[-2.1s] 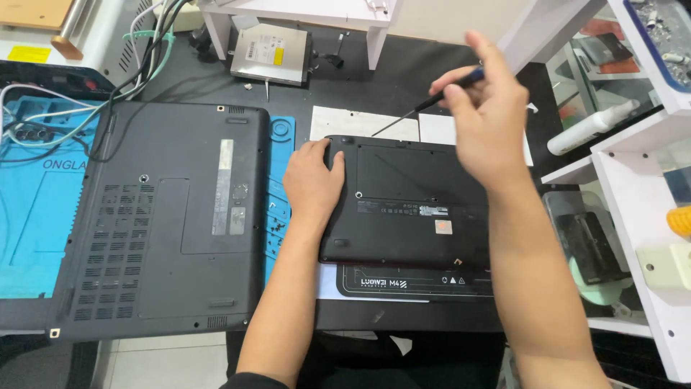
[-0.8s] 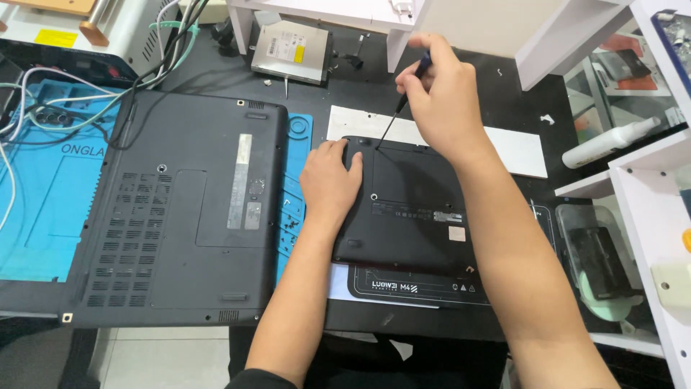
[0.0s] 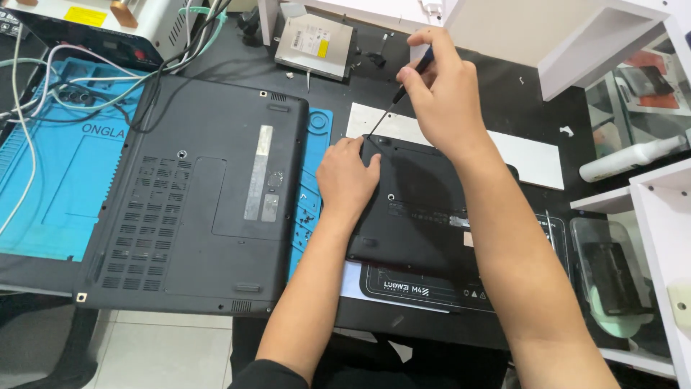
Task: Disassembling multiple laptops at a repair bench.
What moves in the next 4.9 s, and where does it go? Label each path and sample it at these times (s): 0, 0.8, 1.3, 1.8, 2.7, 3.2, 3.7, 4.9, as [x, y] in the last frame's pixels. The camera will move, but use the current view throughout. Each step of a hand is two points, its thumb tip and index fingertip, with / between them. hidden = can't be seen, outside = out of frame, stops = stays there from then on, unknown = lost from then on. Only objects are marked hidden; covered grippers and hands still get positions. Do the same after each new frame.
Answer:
long screwdriver with black and blue handle: [401, 92] [395, 91] [395, 85] [393, 87] [387, 86] [392, 94] [398, 92] [391, 92]
right hand: [409, 69]/[414, 40] [401, 65]/[401, 26] [405, 53]/[408, 24] [393, 58]/[397, 55] [390, 63]/[403, 32] [383, 69]/[384, 67] [396, 72]/[413, 31] [405, 72]/[399, 48]

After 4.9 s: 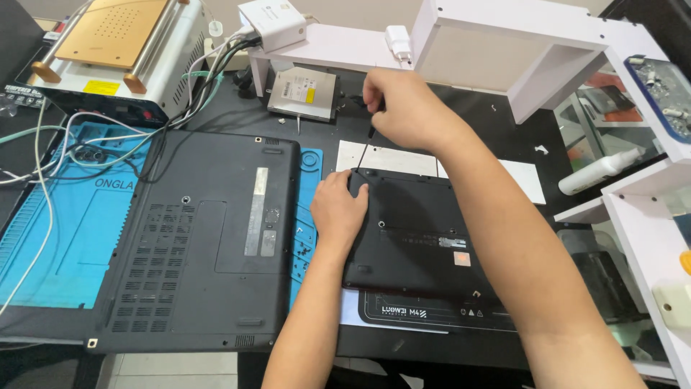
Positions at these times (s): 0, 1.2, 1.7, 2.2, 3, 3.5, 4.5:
right hand: [381, 114]/[374, 94] [378, 108]/[382, 95] [370, 108]/[379, 95] [367, 114]/[373, 84] [371, 116]/[377, 88] [374, 121]/[368, 91] [374, 124]/[377, 88]

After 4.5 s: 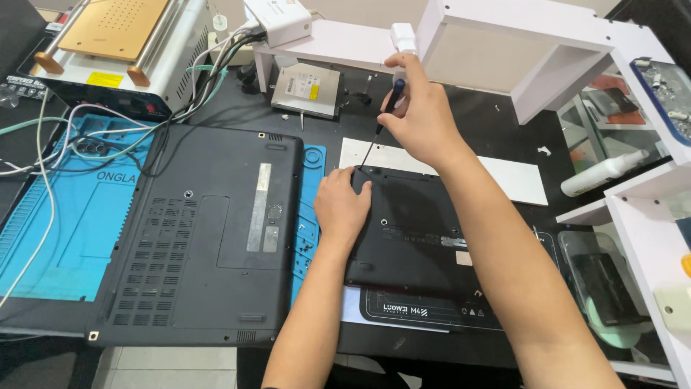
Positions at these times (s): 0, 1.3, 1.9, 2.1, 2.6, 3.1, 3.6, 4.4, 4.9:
right hand: [378, 122]/[382, 85] [383, 110]/[386, 83] [377, 90]/[383, 75] [383, 100]/[381, 82] [374, 110]/[376, 98] [385, 107]/[382, 88] [391, 113]/[392, 95] [379, 105]/[387, 89] [379, 109]/[386, 98]

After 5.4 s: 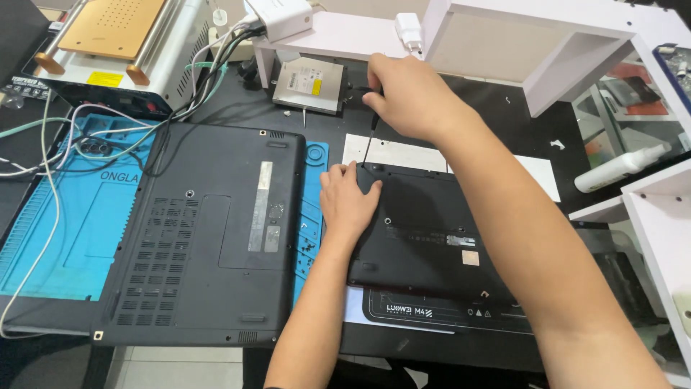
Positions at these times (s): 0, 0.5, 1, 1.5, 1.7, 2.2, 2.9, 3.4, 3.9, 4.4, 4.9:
long screwdriver with black and blue handle: [375, 122] [376, 121] [378, 117] [486, 127] [437, 141] [428, 147] [427, 150] [434, 152] [543, 261] [549, 293] [558, 308]
left hand: [377, 185]/[352, 162] [375, 185]/[352, 160] [375, 185]/[352, 159] [376, 182]/[354, 159] [376, 181]/[356, 160] [376, 181]/[356, 160] [377, 181]/[356, 160] [371, 170]/[367, 164] [352, 221]/[352, 215] [305, 267]/[304, 269] [314, 261]/[309, 254]
right hand: [365, 111]/[382, 96] [377, 109]/[377, 95] [382, 106]/[370, 77] [509, 108]/[523, 87] [463, 126]/[473, 113] [454, 135]/[461, 128] [455, 139]/[461, 136] [465, 140]/[469, 136] [578, 264]/[582, 258] [589, 301]/[592, 297] [603, 316]/[610, 309]

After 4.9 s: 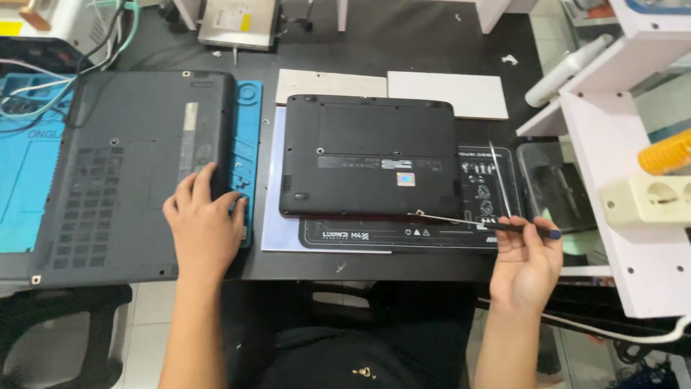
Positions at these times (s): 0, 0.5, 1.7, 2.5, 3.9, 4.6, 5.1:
long screwdriver with black and blue handle: [491, 225] [481, 212] [500, 55] [484, 47] [479, 40] [414, 40] [398, 44]
left hand: [242, 204]/[236, 197] [238, 202]/[231, 197] [324, 122]/[311, 95] [324, 122]/[312, 97] [323, 121]/[311, 96] [323, 121]/[312, 97] [332, 118]/[321, 93]
right hand: [532, 226]/[539, 219] [519, 220]/[530, 215] [525, 29]/[556, 3] [494, 23]/[507, 7] [489, 22]/outside [429, 22]/outside [416, 23]/outside

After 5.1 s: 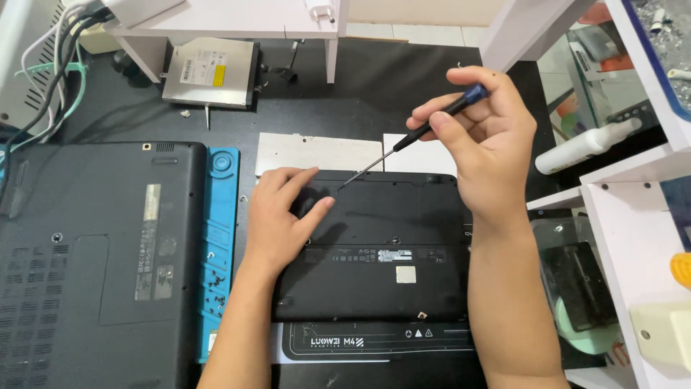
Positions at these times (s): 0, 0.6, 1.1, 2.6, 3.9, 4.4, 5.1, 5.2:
long screwdriver with black and blue handle: [411, 137] [394, 146] [428, 130] [402, 135] [398, 131] [399, 143] [400, 135] [405, 134]
left hand: [325, 200]/[311, 170] [331, 205]/[325, 198] [226, 266]/[225, 254] [431, 300]/[427, 270] [390, 146]/[386, 135] [403, 151]/[393, 139] [399, 148]/[398, 130] [400, 150]/[394, 136]
right hand: [436, 113]/[448, 78] [416, 123]/[430, 92] [452, 113]/[467, 76] [408, 121]/[414, 76] [385, 130]/[402, 71] [392, 128]/[407, 91] [407, 126]/[400, 93] [403, 128]/[402, 94]

